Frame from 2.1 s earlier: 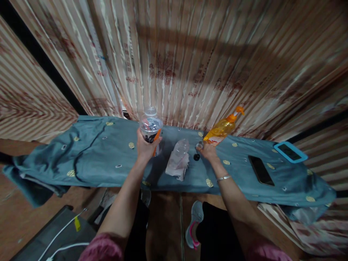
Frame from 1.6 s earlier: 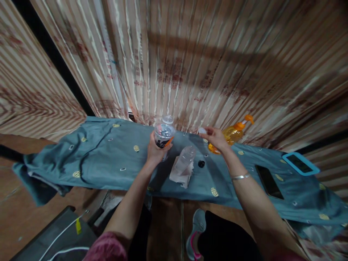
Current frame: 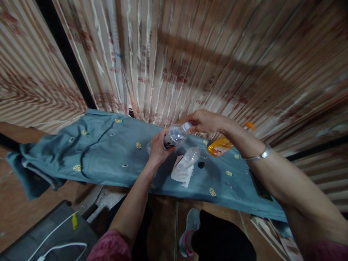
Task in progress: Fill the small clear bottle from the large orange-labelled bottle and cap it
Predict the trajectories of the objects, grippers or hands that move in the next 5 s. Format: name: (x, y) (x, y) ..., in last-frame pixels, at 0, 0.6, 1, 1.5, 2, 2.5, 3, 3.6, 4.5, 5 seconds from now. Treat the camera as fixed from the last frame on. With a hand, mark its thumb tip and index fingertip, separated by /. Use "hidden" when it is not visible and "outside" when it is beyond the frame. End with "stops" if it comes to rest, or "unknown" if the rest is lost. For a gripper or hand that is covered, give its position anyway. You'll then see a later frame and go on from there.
large orange-labelled clear bottle: (171, 138) (169, 136) (170, 137) (168, 136) (162, 139) (162, 141) (164, 138) (164, 142) stops
white bottle cap: (187, 127) (181, 123) (181, 125) (175, 121) (167, 123) (167, 124) (169, 122) (170, 124) stops
black bottle cap: (201, 165) (201, 165) (201, 165) (201, 165) (201, 165) (201, 165) (201, 165) (201, 165) (201, 163) (210, 155)
left hand: (174, 147)/(168, 129) (172, 146)/(164, 128) (174, 146)/(164, 130) (173, 146)/(162, 129) (169, 147)/(156, 130) (169, 147)/(149, 128) (169, 139)/(157, 127) (176, 147)/(163, 129) (189, 164)/(185, 152) (188, 164)/(187, 153)
right hand: (188, 131)/(186, 128) (179, 126)/(181, 124) (172, 122)/(182, 126) (187, 120)/(192, 116) (211, 152)/(207, 148) (210, 155)/(207, 153) (211, 159)/(208, 157) (211, 160)/(209, 158) (196, 164)/(199, 159) (203, 155)/(203, 151)

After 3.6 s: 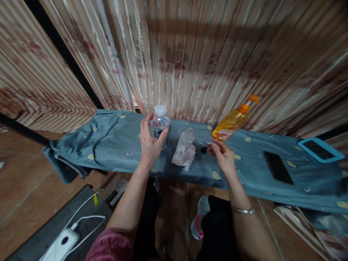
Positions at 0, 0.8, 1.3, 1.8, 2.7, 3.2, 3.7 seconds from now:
black bottle cap: (204, 150) (205, 149) (210, 138) (195, 128) stops
left hand: (167, 130)/(153, 115) (189, 149)/(185, 139) (188, 150)/(187, 139) unknown
right hand: (211, 143)/(210, 142) (199, 150)/(203, 145) (202, 139)/(204, 135) (197, 132)/(191, 127) (190, 133)/(195, 131) (190, 133)/(191, 126) (190, 131)/(197, 131)

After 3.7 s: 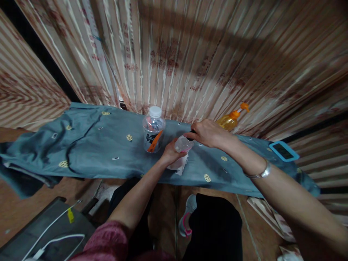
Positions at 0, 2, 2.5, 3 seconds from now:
black bottle cap: (191, 135) (184, 132) (187, 134) (189, 134)
white paper tissue: (179, 164) hidden (195, 151) (194, 148)

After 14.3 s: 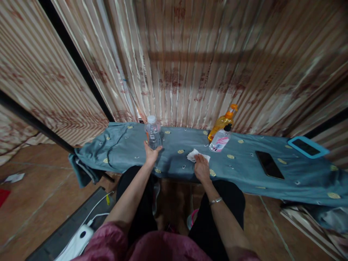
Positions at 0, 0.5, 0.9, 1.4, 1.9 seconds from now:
white paper tissue: hidden (198, 156) (172, 152) (202, 158) (171, 161)

